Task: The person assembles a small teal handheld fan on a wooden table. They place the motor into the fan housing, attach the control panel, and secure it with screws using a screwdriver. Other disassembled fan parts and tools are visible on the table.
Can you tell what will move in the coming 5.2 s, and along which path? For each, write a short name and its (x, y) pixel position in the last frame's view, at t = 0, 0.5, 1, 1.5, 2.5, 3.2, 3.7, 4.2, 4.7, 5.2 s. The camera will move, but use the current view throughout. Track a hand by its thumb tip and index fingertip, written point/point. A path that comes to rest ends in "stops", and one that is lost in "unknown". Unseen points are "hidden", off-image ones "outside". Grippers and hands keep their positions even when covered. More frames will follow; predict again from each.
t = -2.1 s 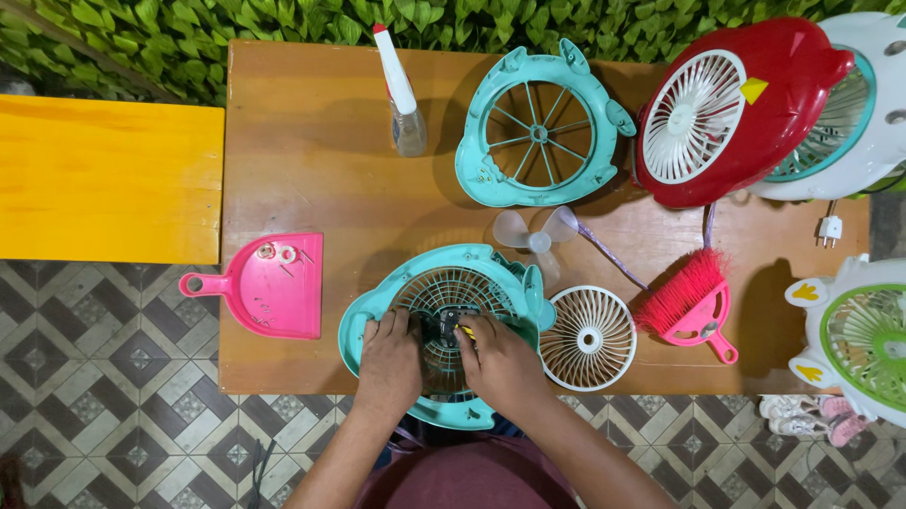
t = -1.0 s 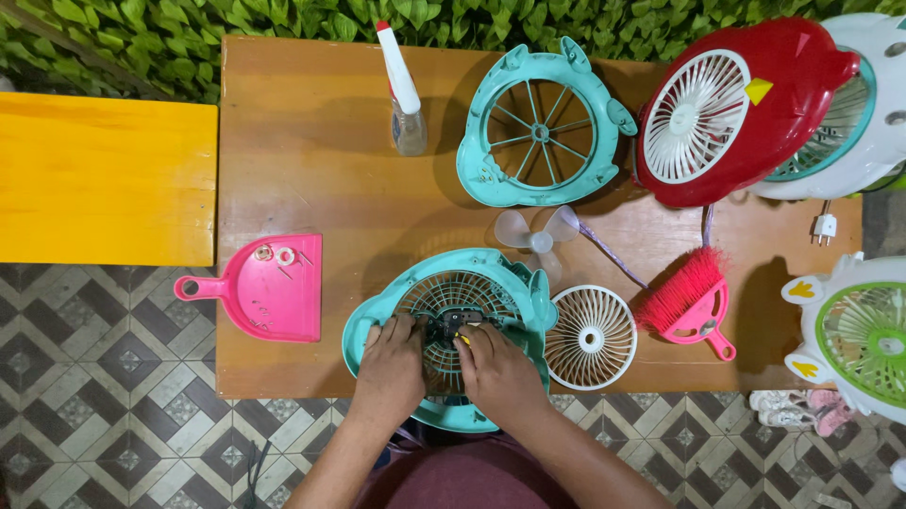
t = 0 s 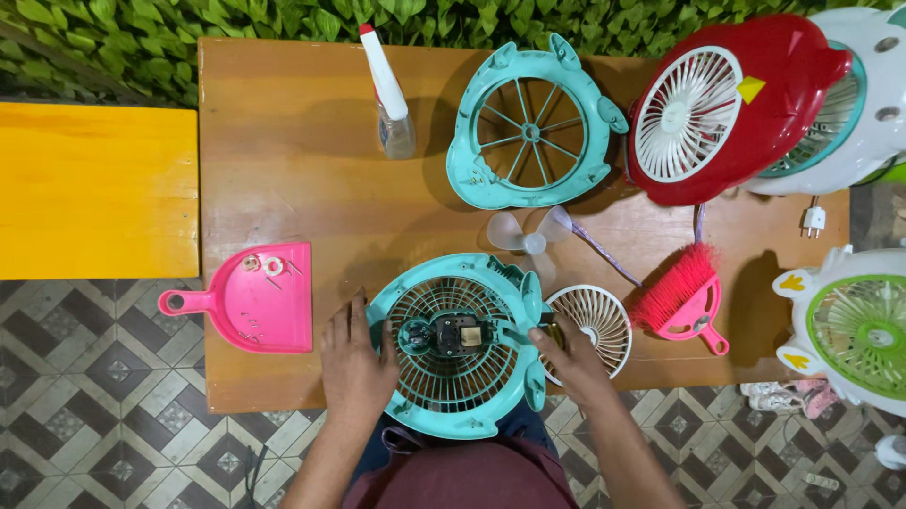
teal fan housing with wire-pattern grille: (456, 344) (451, 342) (454, 346) (462, 344) (505, 334) (524, 319) (465, 342) (432, 345) (421, 345) (441, 346)
yellow and black screwdriver: (552, 331) (549, 333) (542, 345) (513, 421) hidden (646, 411) (687, 325) (650, 312) (616, 299) (586, 288)
teal slotted motor cover: (508, 273) (508, 273) (508, 273) (508, 273) (508, 273) (508, 273) (508, 273) (540, 269) (561, 296) (556, 306)
black fan motor: (460, 335) (475, 337) (491, 339) hidden hidden (570, 331) (504, 352) (483, 341) (468, 341) hidden
left hand: (387, 325)/(358, 289) (472, 373)/(475, 318) (488, 371)/(485, 312) (497, 384)/(499, 320) (545, 367)/(545, 323) (560, 368)/(574, 293) (496, 397)/(514, 328) (475, 376)/(474, 311) (453, 378)/(461, 314) (476, 364)/(476, 315)
right hand: (531, 332)/(535, 326) (520, 334)/(524, 330) (510, 342)/(523, 343) (477, 413)/(502, 359) (520, 419)/(544, 360) (612, 397)/(632, 348) (666, 308)/(661, 298) (505, 291)/(503, 265) (488, 289)/(489, 277) (570, 276)/(587, 266)

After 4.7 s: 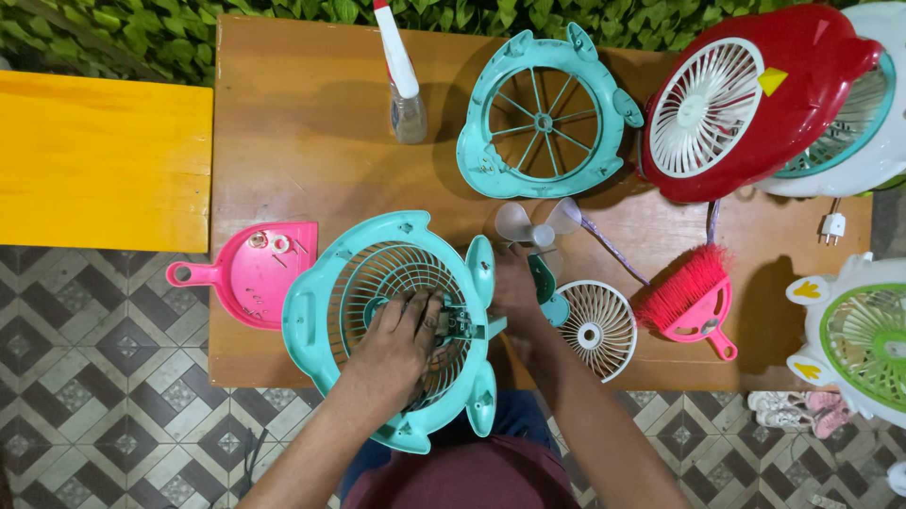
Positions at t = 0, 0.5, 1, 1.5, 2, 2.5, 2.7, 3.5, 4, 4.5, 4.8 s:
teal fan housing with wire-pattern grille: (394, 325) (415, 331) (448, 326) (443, 336) (432, 341) (431, 331) (448, 325) (447, 326) (446, 320) stops
yellow and black screwdriver: (595, 289) (566, 278) (299, 355) (249, 316) (252, 310) (239, 350) (530, 367) (589, 315) (551, 309) (651, 325) (633, 346)
teal slotted motor cover: (544, 287) (535, 295) hidden hidden hidden hidden hidden hidden (521, 273) (588, 287) (565, 309)
black fan motor: (442, 324) hidden hidden hidden (437, 341) (435, 326) (461, 321) (457, 317) (459, 312) stops
left hand: (424, 361)/(434, 296) (451, 349)/(453, 300) (476, 346)/(474, 307) (477, 358)/(456, 309) (456, 370)/(431, 320) (456, 371)/(442, 318) (452, 376)/(442, 322) (458, 341)/(430, 310) (462, 335)/(432, 306) (474, 349)/(451, 318) (518, 371)/(507, 326)
right hand: (470, 278)/(472, 266) (551, 266)/(568, 256) (299, 346)/(312, 333) (266, 309)/(264, 303) (266, 299)/(267, 293) (233, 362)/(252, 344) (499, 353)/(504, 346) (578, 310)/(582, 309) (552, 318)/(554, 295) (629, 316)/(628, 319) (609, 338)/(609, 341)

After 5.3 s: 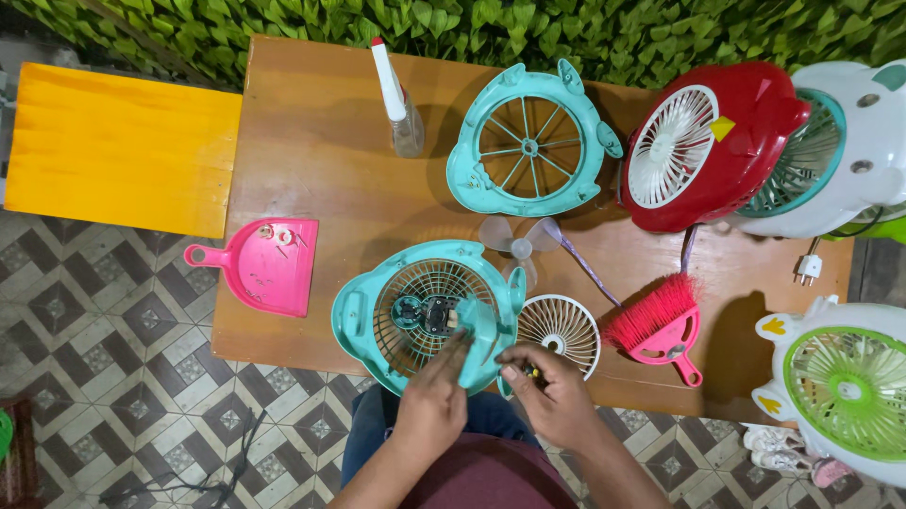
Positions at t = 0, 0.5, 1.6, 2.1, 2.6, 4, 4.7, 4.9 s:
yellow and black screwdriver: (531, 372) (465, 338) (442, 335) (440, 333) (445, 335) (496, 359) stops
teal slotted motor cover: (478, 336) (432, 325) (432, 325) (430, 324) (442, 324) stops
left hand: (464, 373)/(465, 341) (402, 332)/(422, 338) (382, 345)/(378, 319) (379, 352)/(380, 317) (403, 334)/(407, 303) (406, 355)/(407, 307) (284, 249)/(276, 250) (282, 249)/(275, 247)
right hand: (505, 368)/(504, 357) (436, 367)/(449, 298) (438, 353)/(441, 303) (438, 352)/(442, 304) (444, 351)/(439, 301) (476, 361)/(494, 329) (497, 369)/(482, 355) (491, 369)/(480, 358)

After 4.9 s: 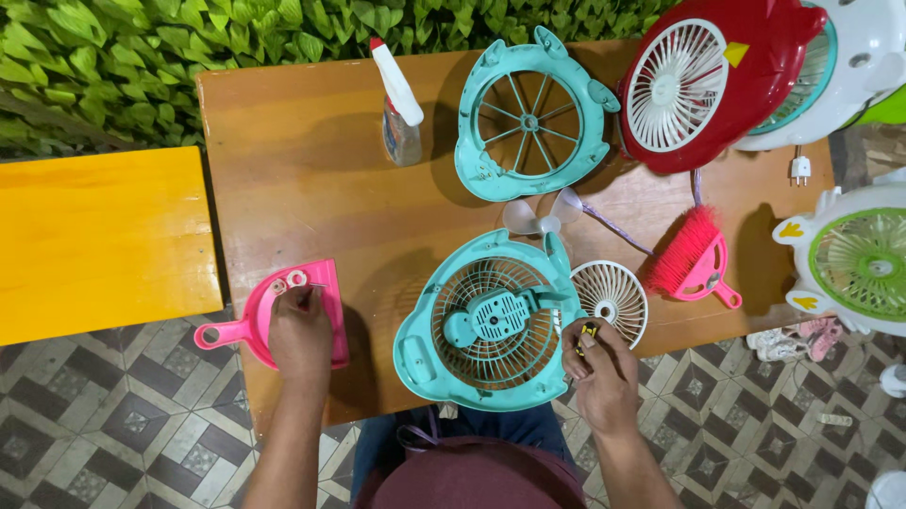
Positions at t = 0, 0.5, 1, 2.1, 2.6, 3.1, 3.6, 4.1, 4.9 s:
yellow and black screwdriver: (586, 335) (618, 313) (586, 323) (553, 310) (547, 291) (597, 297) (606, 306) (591, 311) (586, 308)
teal slotted motor cover: (494, 317) (494, 317) (494, 317) (502, 312) (506, 311) (515, 310) stops
left hand: (317, 289)/(307, 290) (328, 324)/(324, 318) (479, 343)/(479, 315) (476, 329)/(488, 303) (470, 322)/(486, 304) (485, 334)/(495, 320) (486, 325)/(497, 310) (490, 323)/(492, 313) (490, 321)/(494, 303)
right hand: (589, 340)/(571, 333) (610, 319)/(597, 312) (585, 324)/(578, 318) (548, 320)/(547, 303) (542, 298)/(543, 284) (594, 301)/(591, 290) (603, 308)/(598, 300) (588, 313)/(580, 306) (583, 310)/(573, 303)

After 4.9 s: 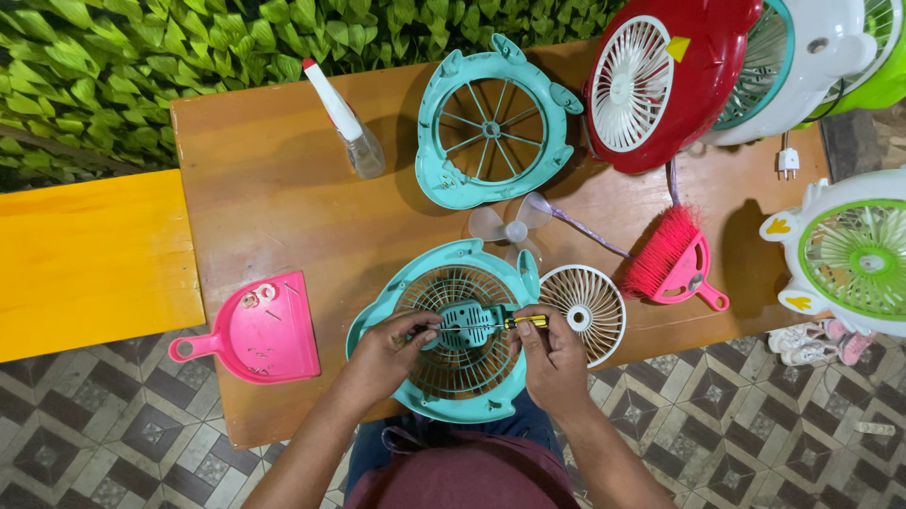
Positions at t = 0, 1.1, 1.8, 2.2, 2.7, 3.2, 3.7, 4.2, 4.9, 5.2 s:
yellow and black screwdriver: (527, 322) (514, 307) (504, 299) (492, 300) (492, 298) (493, 298) (486, 302) hidden hidden hidden
left hand: (433, 335)/(439, 317) (429, 335)/(438, 318) (420, 342)/(430, 322) (413, 335)/(420, 330) (416, 340)/(423, 323) (417, 354)/(421, 328) (418, 352)/(423, 333) (418, 354)/(426, 328) (419, 340)/(424, 328) (416, 345)/(423, 329)
right hand: (522, 325)/(515, 318) (507, 313)/(501, 307) (495, 303)/(494, 295) (484, 306)/(484, 296) (486, 306)/(485, 293) (485, 306)/(486, 294) (478, 311)/(481, 297) (479, 349)/(481, 315) (471, 363)/(468, 303) (471, 364)/(467, 303)

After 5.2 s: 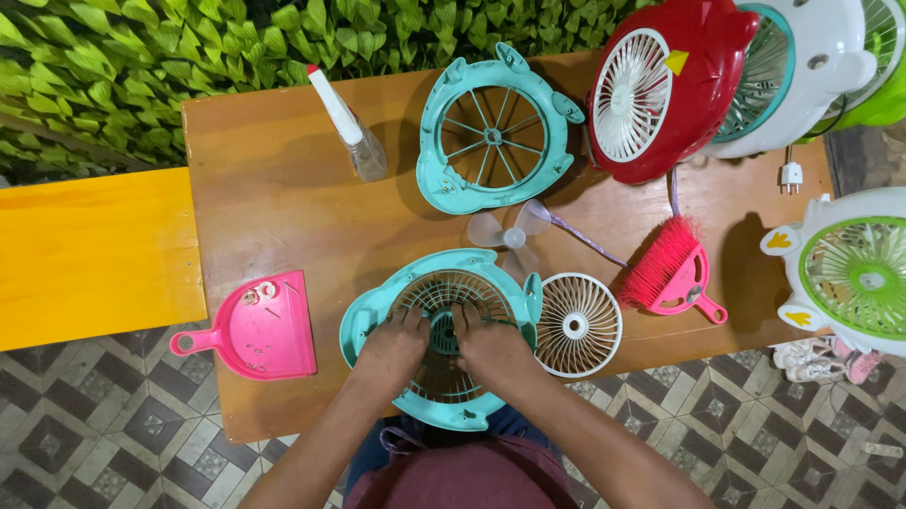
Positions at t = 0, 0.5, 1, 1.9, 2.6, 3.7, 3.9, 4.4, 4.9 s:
teal slotted motor cover: (443, 331) (444, 333) (446, 334) (445, 334) (443, 333) (441, 338) (426, 344) (393, 352) (387, 352)
left hand: (409, 347)/(416, 332) (413, 343)/(420, 325) (413, 339)/(421, 322) (414, 334)/(423, 320) (414, 331)/(426, 321) (369, 335)/(352, 301) (403, 361)/(385, 315) (395, 367)/(386, 334) (395, 367)/(386, 337)
right hand: (462, 368)/(460, 307) (458, 369)/(466, 313) (460, 370)/(465, 309) (455, 364)/(463, 306) (458, 367)/(465, 306) (452, 328)/(469, 302) (443, 322)/(453, 303) (392, 354)/(400, 335) (388, 357)/(395, 340)

